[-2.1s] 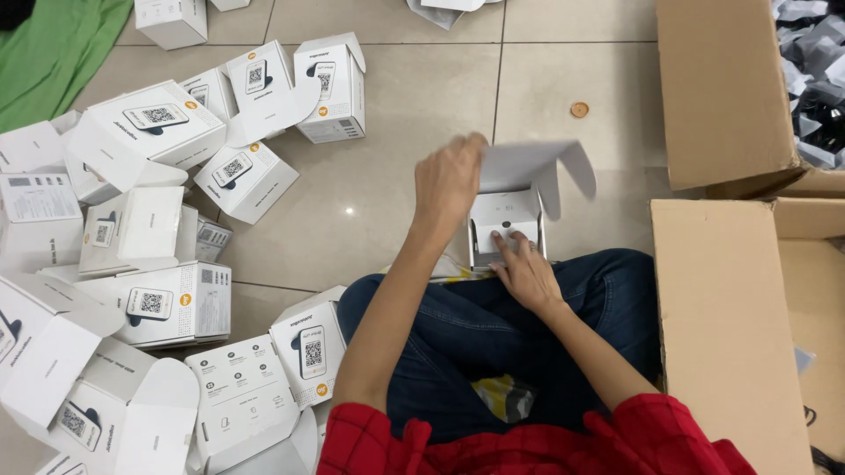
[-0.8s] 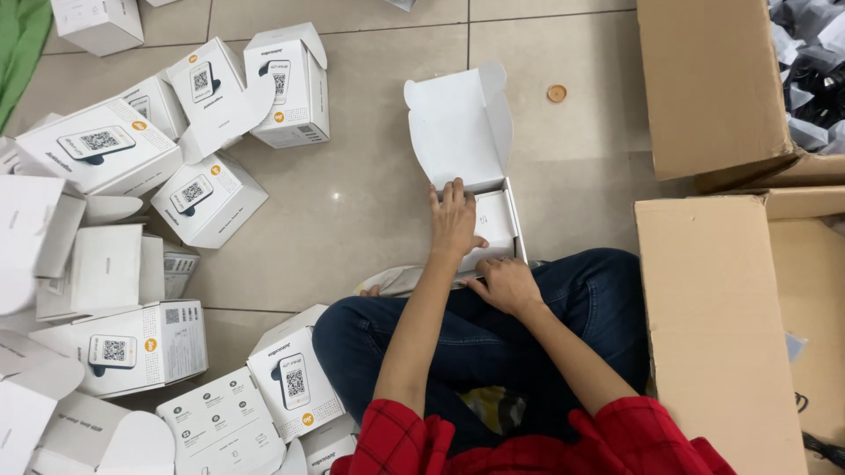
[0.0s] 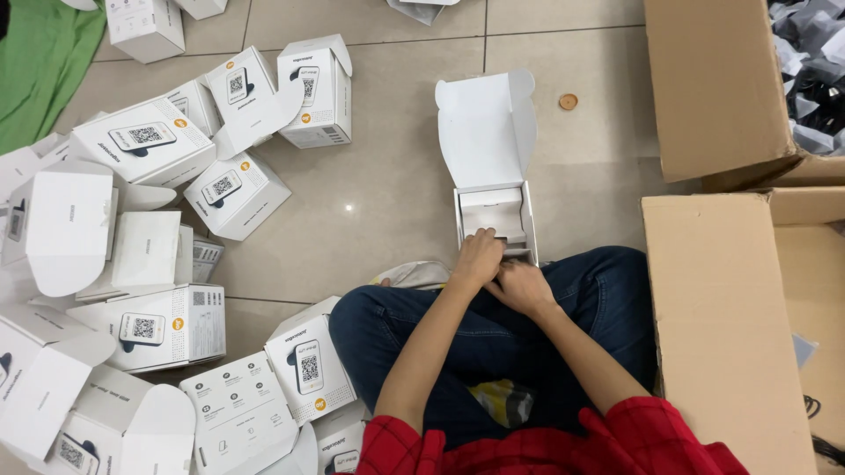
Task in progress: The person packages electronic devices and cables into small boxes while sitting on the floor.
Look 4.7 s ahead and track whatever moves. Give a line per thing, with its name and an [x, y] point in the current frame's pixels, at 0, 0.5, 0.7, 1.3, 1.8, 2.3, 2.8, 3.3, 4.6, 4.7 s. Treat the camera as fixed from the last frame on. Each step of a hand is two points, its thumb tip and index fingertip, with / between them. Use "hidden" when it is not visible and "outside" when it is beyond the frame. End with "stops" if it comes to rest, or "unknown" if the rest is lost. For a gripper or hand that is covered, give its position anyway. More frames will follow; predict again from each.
power adapter in translucent wrap: [803, 350] [803, 350] [803, 350] [803, 350] [803, 350] [816, 362] [784, 363] hidden [413, 220] [421, 219]
coiled black cable: [811, 406] [811, 406] [811, 406] [811, 406] [811, 406] [798, 414] [770, 416] [768, 414] [471, 216] [460, 223]
left hand: [493, 254]/[494, 253] [498, 251]/[492, 246] [507, 250]/[497, 240] [531, 241]/[526, 213] outside/[820, 385] [798, 364]/[820, 331] [763, 403]/outside [742, 406]/[732, 387] [412, 232]/[401, 224] [420, 231]/[411, 223]
right hand: [484, 282]/[499, 278] [479, 283]/[496, 270] [476, 287]/[503, 260] [519, 292]/[520, 272] [844, 372]/outside [779, 407]/[823, 407] [751, 413]/[780, 403] [755, 411]/[781, 410] [473, 221]/[469, 198] [459, 229]/[454, 201]

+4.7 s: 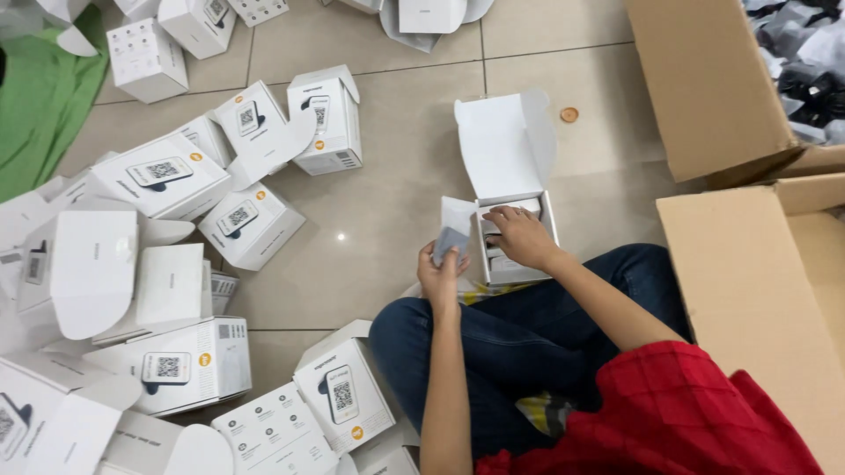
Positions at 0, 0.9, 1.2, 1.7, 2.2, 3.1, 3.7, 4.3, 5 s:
power adapter in translucent wrap: [452, 237] [487, 256] [485, 254] [505, 233] [518, 237] [514, 231] [508, 233] [509, 219] hidden
coiled black cable: [492, 239] [502, 239] [508, 238] [527, 237] [527, 237] [527, 237] [527, 237] hidden hidden
left hand: [452, 249]/[441, 242] [499, 276]/[479, 245] [504, 265]/[485, 250] [512, 241]/[489, 211] [511, 251]/[512, 227] [508, 243]/[498, 218] [507, 253]/[506, 250] [504, 231]/[502, 232] [505, 274]/[498, 230]
right hand: [492, 244]/[486, 218] [497, 249]/[498, 220] [519, 258]/[525, 241] [525, 263]/[534, 253] [528, 264]/[532, 257] [528, 261]/[534, 257] [532, 259]/[538, 225] [518, 269]/[562, 213] [519, 261]/[548, 216]

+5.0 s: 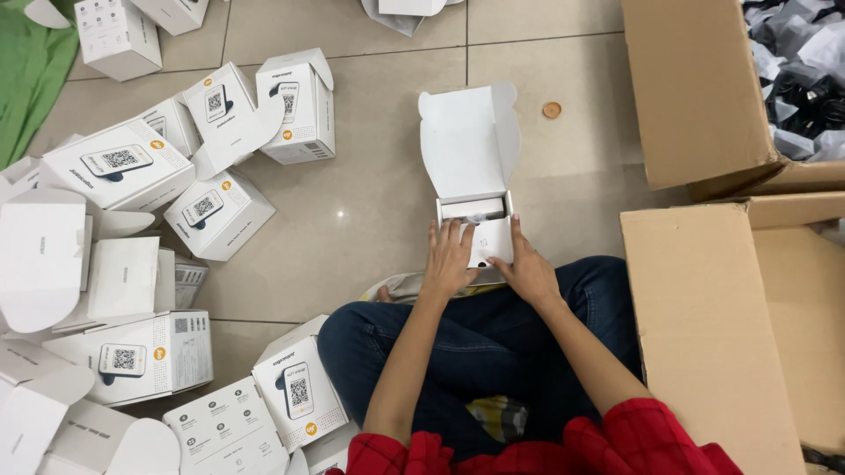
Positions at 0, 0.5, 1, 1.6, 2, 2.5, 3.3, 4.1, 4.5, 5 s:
white product box with QR code picture: [475, 237] [473, 235] [471, 234] [470, 232] [469, 225] [479, 228] [479, 221] [478, 215] stops
left hand: [475, 269]/[470, 224] [475, 252]/[463, 205] [471, 254]/[464, 204] [457, 183]/[432, 168] [450, 208]/[429, 186] [472, 249]/[454, 227] [460, 255]/[442, 225] [479, 242]/[442, 221] [487, 256]/[471, 238] [484, 264]/[456, 238]
right hand: [489, 258]/[521, 212] [489, 270]/[519, 210] [487, 264]/[508, 208] [474, 282]/[514, 212] [472, 277]/[515, 211] [493, 252]/[515, 224] [511, 252]/[517, 253] [502, 232]/[520, 210] [498, 237]/[522, 221] [490, 249]/[517, 225]

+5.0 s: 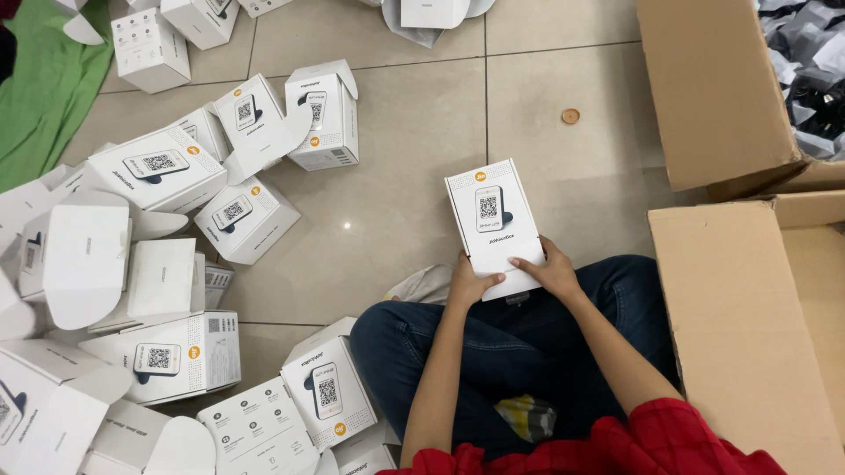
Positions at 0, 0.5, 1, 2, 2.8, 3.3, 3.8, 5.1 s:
white product box with QR code picture: [494, 227] [503, 217] [501, 231] [638, 281] outside outside hidden hidden
left hand: [505, 275]/[475, 250] [492, 264]/[470, 259] [481, 245]/[477, 268] [599, 302]/[583, 268] outside outside outside [302, 193]/[292, 188]
right hand: [511, 260]/[537, 237] [530, 257]/[547, 241] [539, 230]/[540, 254] [644, 345]/[646, 311] outside outside outside [441, 293]/[445, 252]

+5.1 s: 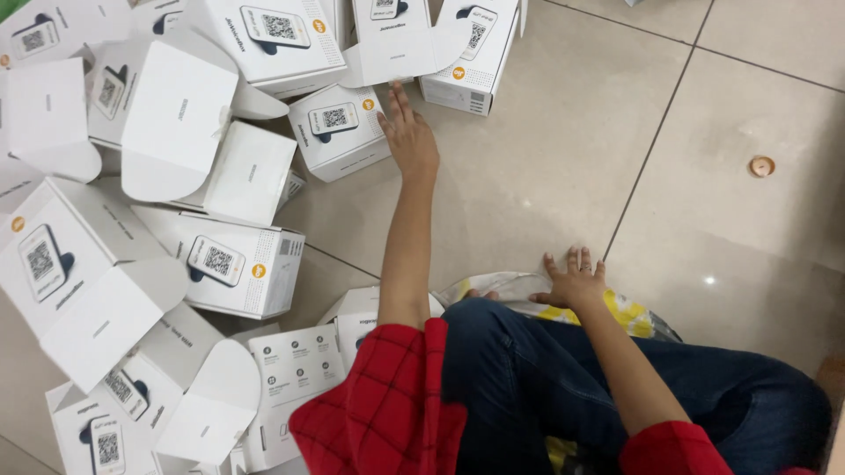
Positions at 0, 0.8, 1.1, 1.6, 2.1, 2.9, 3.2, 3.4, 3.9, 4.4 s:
white product box with QR code picture: [392, 26] [510, 175] [607, 275] [660, 361] [622, 308] [614, 292] [613, 293] [611, 292] [614, 295] [608, 300]
white product box with QR code picture: [473, 53] [570, 89] [582, 101] stops
left hand: [422, 124]/[412, 112] [587, 270]/[567, 226] [630, 391]/[627, 351] [738, 366]/[730, 332] [606, 312]/[621, 270] [601, 322]/[597, 320] [607, 322]/[604, 316] [600, 323]/[595, 306] [622, 326]/[613, 309] outside
right hand: [528, 300]/[546, 254] [521, 290]/[537, 258] [591, 340]/[596, 327] [582, 362]/[616, 320] [581, 357]/[610, 323] [588, 342]/[595, 341] [584, 344]/[593, 348] [582, 346]/[597, 345] [587, 347]/[611, 327] outside

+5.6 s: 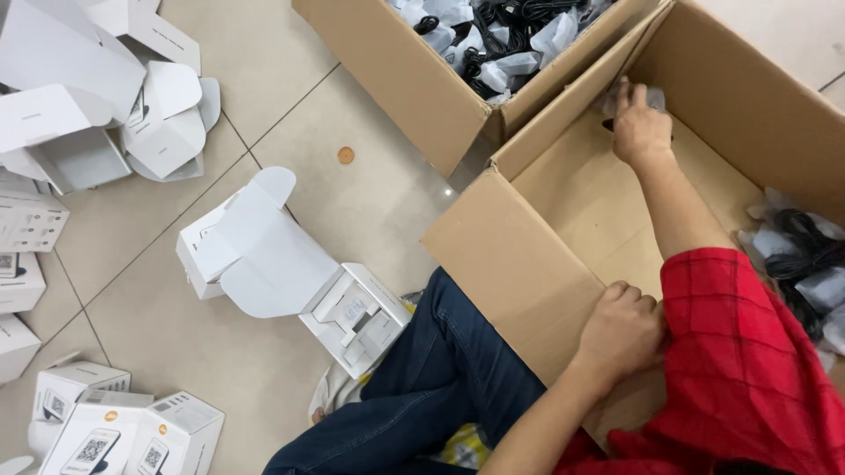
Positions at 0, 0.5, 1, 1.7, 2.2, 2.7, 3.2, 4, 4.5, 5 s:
power adapter in translucent wrap: [634, 100] [604, 170] [519, 200] [300, 390] [323, 373] [329, 365] [312, 361] [351, 329] [348, 327] [339, 331]
coiled black cable: [611, 125] [612, 184] [598, 176] [354, 327] [367, 300] stops
left hand: [662, 328]/[654, 321] [674, 336]/[659, 324] [474, 311]/[446, 280] [293, 381]/[298, 375] [328, 376]/[316, 363] [358, 376]/[333, 354] [333, 356]/[321, 357] [362, 336]/[345, 317] [350, 331]/[338, 321] [360, 335]/[330, 329]
right hand: [621, 145]/[625, 86] [600, 198]/[623, 156] [522, 216]/[513, 182] [326, 378]/[301, 341] [329, 351]/[329, 358] [329, 348]/[347, 310] [366, 344]/[357, 312] [368, 349]/[374, 331] stops

